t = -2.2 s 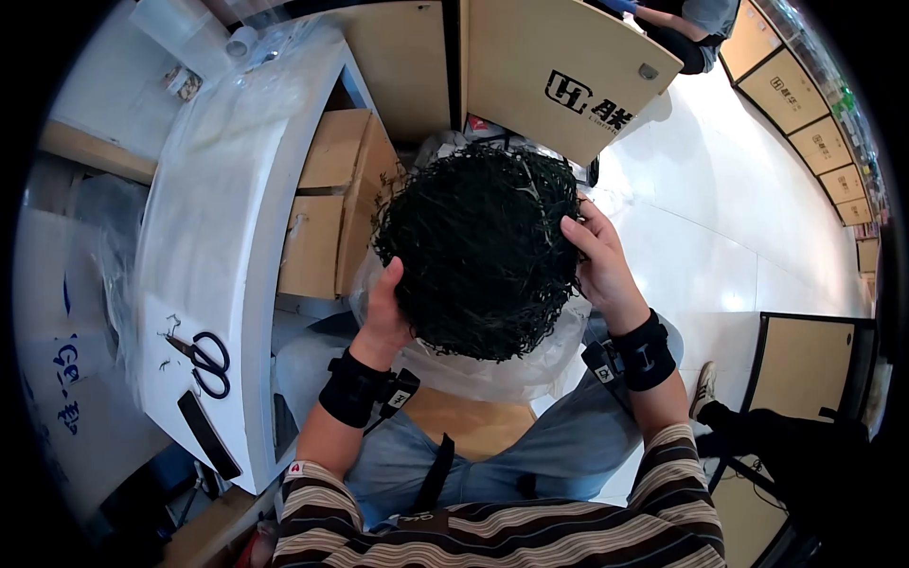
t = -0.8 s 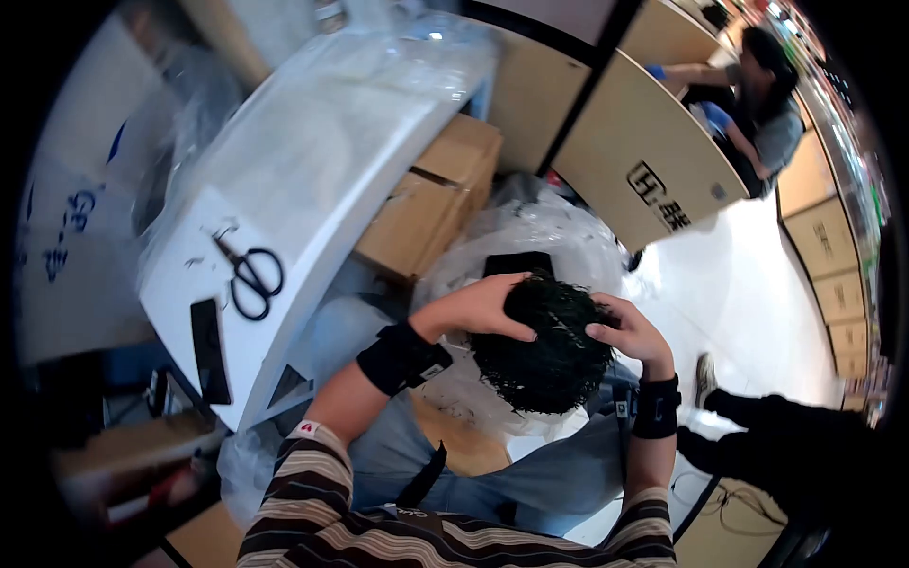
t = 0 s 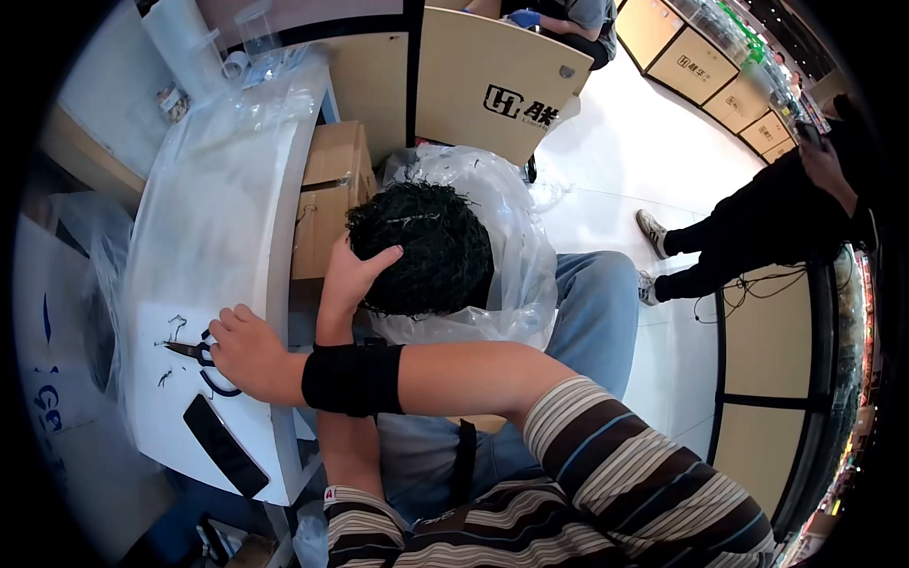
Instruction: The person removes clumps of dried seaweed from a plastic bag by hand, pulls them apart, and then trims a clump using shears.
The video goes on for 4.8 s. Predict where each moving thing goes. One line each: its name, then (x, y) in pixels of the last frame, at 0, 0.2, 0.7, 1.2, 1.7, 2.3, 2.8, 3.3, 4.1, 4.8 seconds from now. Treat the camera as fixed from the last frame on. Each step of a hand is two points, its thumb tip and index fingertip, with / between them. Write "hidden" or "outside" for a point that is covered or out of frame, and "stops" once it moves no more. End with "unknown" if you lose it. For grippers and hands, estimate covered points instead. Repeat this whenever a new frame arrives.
dark dried seaweed clump: (419, 250) (421, 245) (417, 221) (427, 206) (441, 187) (438, 192) (443, 209) (447, 208) (443, 212) (379, 227)
blue-handled shears: (202, 355) (202, 351) (335, 269) (520, 200) (516, 197) (512, 200) (519, 204) (518, 208) (511, 205) (479, 192)
left hand: (404, 245)/(390, 219) (405, 241)/(391, 215) (384, 261)/(375, 240) (404, 206)/(384, 186) (424, 198)/(399, 170) (422, 199)/(396, 174) (428, 216)/(408, 191) (432, 221)/(415, 197) (424, 219)/(411, 196) (367, 237)/(340, 223)
right hand: (237, 354)/(235, 346) (242, 354)/(238, 351) (367, 308)/(353, 286) (531, 213)/(521, 223) (525, 201)/(522, 223) (522, 210)/(517, 226) (530, 212)/(529, 228) (529, 214)/(529, 232) (521, 213)/(523, 231) (496, 195)/(495, 219)

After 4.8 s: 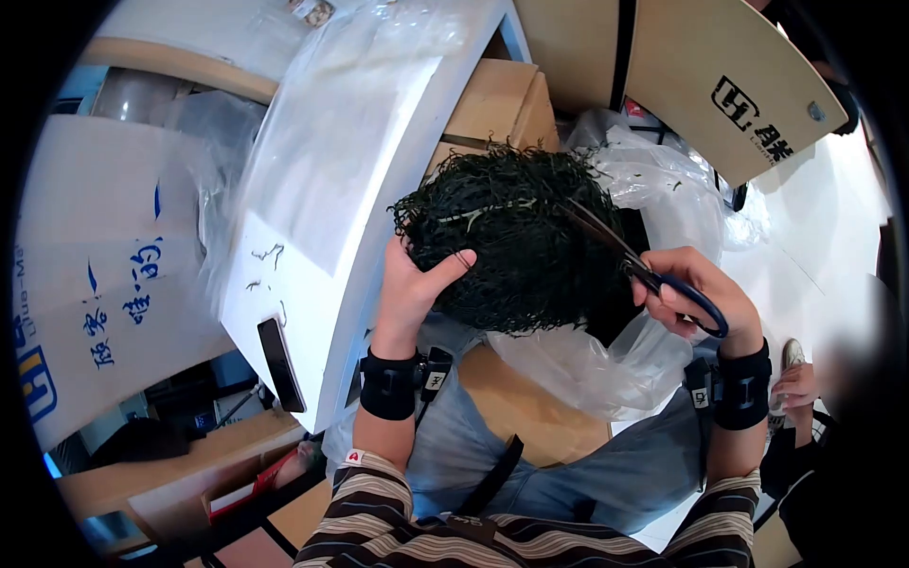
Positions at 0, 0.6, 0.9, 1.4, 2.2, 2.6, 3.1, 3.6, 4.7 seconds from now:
dark dried seaweed clump: (504, 239) (515, 237) (531, 231) (538, 221) (542, 225) (550, 237) (560, 236) (567, 236) (560, 240)
blue-handled shears: (643, 271) (552, 322) (566, 301) (570, 298) (572, 302) (573, 292) (578, 295) (579, 304) (570, 290)
left hand: (479, 251)/(460, 212) (503, 258)/(476, 225) (515, 248)/(491, 212) (520, 248)/(497, 213) (529, 257)/(501, 218) (532, 264)/(514, 223) (542, 275)/(523, 231) stops
right hand: (663, 294)/(651, 303) (552, 351)/(568, 343) (565, 323)/(581, 322) (569, 323)/(587, 316) (573, 329)/(593, 320) (574, 323)/(598, 291) (575, 327)/(601, 297) (578, 329)/(592, 314) (573, 316)/(584, 319)

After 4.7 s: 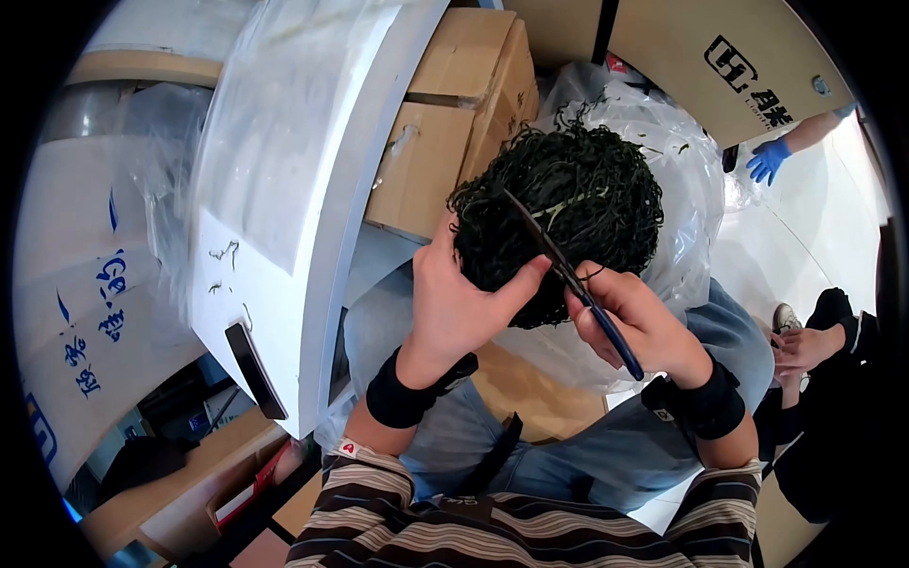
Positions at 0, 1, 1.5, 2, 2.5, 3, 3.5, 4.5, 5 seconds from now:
dark dried seaweed clump: (557, 217) (551, 219) (544, 220) (550, 223) (558, 237) (583, 271) (582, 278) (589, 282) (594, 290)
blue-handled shears: (571, 278) (563, 272) (572, 273) (598, 285) (765, 223) (643, 237) (612, 242) (654, 237) (657, 244)
left hand: (544, 256)/(513, 209) (541, 249)/(508, 203) (534, 245)/(504, 200) (534, 240)/(506, 199) (527, 244)/(504, 200) (580, 274)/(563, 225) (583, 279)/(563, 230) (583, 288)/(568, 228) (583, 289)/(567, 235)
right hand: (578, 313)/(587, 311) (568, 306)/(580, 311) (584, 305)/(593, 310) (598, 325)/(619, 304) (729, 263)/(728, 251) (625, 248)/(648, 227) (617, 256)/(633, 227) (639, 254)/(648, 237) (642, 259)/(655, 243)

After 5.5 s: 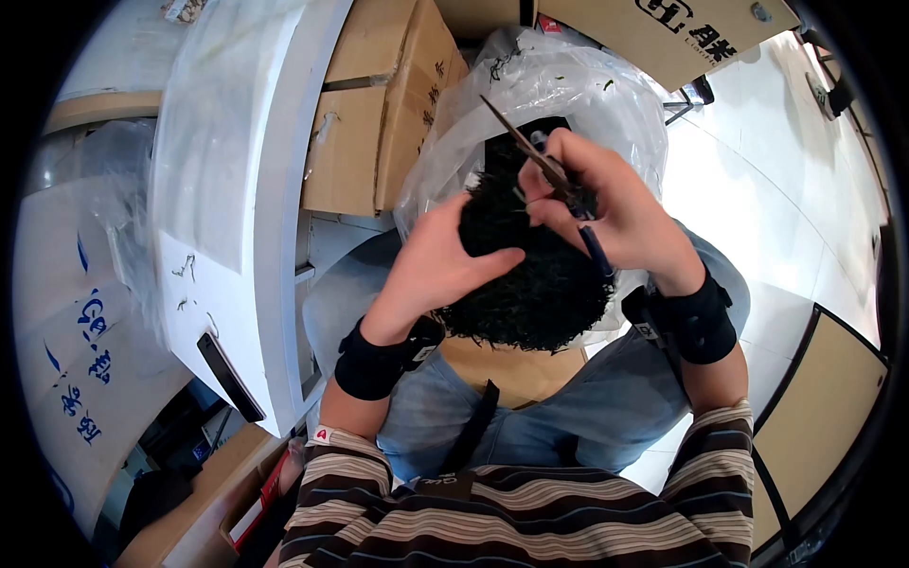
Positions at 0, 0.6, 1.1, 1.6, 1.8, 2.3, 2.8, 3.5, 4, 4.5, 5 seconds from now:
dark dried seaweed clump: (528, 256) (506, 220) (479, 197) (463, 178) (456, 173) (459, 172) (495, 173) (502, 158) (455, 139) (448, 135) (448, 138)
blue-handled shears: (565, 190) (650, 102) (651, 113) (666, 91) (685, 92) (691, 107) (618, 157) (532, 257) (643, 170) (609, 178) (604, 177)
left hand: (526, 252)/(506, 201) (480, 215)/(463, 175) (440, 198)/(421, 153) (403, 185)/(391, 143) (390, 184)/(375, 140) (392, 182)/(378, 137) (482, 187)/(455, 141) (473, 184)/(453, 154) (407, 179)/(374, 140) (403, 188)/(368, 149) (403, 191)/(367, 149)
right hand: (547, 211)/(565, 185) (613, 149)/(627, 126) (625, 159)/(630, 128) (645, 160)/(640, 109) (669, 170)/(662, 116) (667, 119)/(677, 112) (594, 172)/(624, 162) (553, 256)/(548, 214) (626, 190)/(652, 197) (604, 196)/(633, 225) (608, 211)/(627, 233)

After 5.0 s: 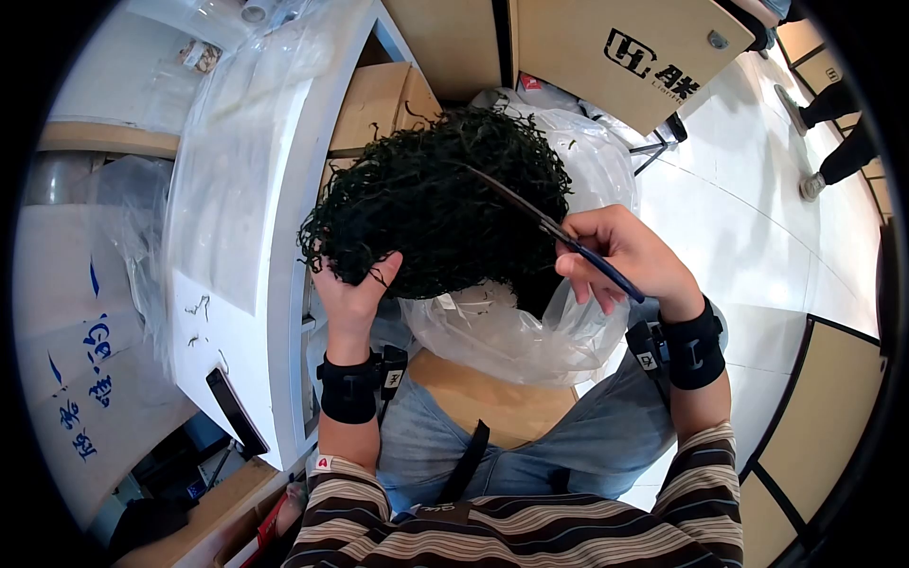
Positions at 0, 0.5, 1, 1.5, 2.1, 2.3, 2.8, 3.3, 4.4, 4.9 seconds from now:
dark dried seaweed clump: (433, 204) (457, 223) (477, 231) (418, 193) (389, 179) (381, 176) (368, 171) hidden (397, 160) (374, 162)
blue-handled shears: (557, 230) (616, 175) (590, 170) (624, 150) (566, 215) (526, 249) (509, 287) (514, 292) (551, 233) (606, 176)
left hand: (398, 249)/(369, 213) (435, 262)/(415, 234) (463, 269)/(449, 246) (361, 220)/(350, 192) (332, 210)/(338, 185) (316, 210)/(332, 186) (297, 213)/(331, 183) unknown
right hand: (560, 257)/(581, 274) (571, 202)/(587, 191) (553, 207)/(574, 187) (605, 172)/(616, 164) (556, 236)/(558, 225) (528, 278)/(534, 271) (513, 308)/(530, 305) (518, 316)/(544, 308) (505, 256)/(526, 247) (601, 190)/(614, 187)

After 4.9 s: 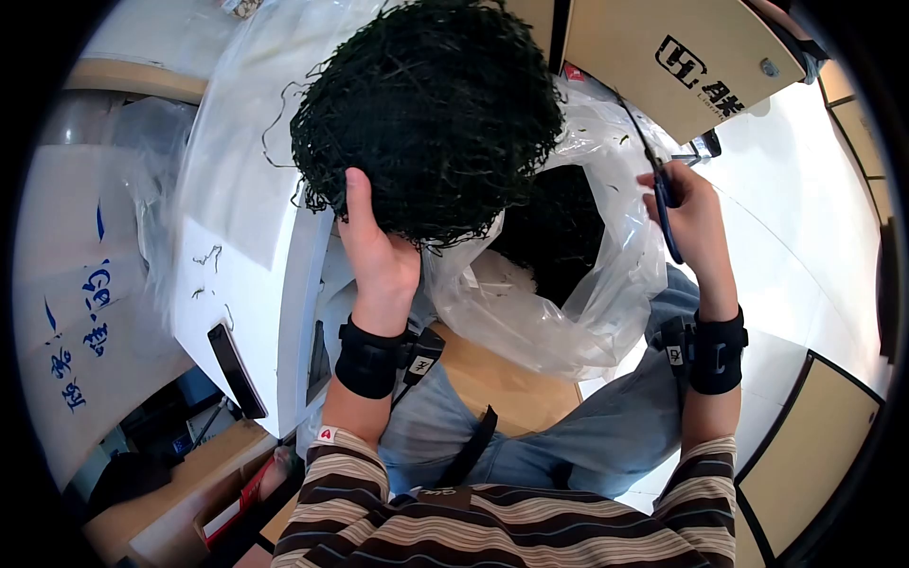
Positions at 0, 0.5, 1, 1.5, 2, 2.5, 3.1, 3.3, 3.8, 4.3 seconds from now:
dark dried seaweed clump: (428, 121) (455, 123) (443, 121) (443, 122) (554, 189) (569, 169) (548, 204) (543, 209) (546, 203) (539, 192)
blue-handled shears: (658, 176) (578, 260) (564, 263) (629, 232) (684, 174) (702, 176) (683, 170) (680, 169) (684, 167) (684, 175)
left hand: (352, 168)/(372, 145) (397, 163)/(399, 141) (382, 167)/(383, 140) (394, 175)/(372, 156) (539, 249)/(559, 252) (563, 310)/(587, 257) (462, 248)/(480, 182) (480, 246)/(492, 188) (480, 238)/(484, 180) (490, 232)/(478, 173)
right hand: (652, 189)/(664, 189) (570, 282)/(592, 288) (556, 277)/(589, 298) (636, 256)/(623, 265) (704, 166)/(636, 149) (679, 172)/(648, 139) (662, 190)/(628, 155) (657, 183)/(628, 158) (665, 171)/(632, 152) (656, 174)/(633, 147)

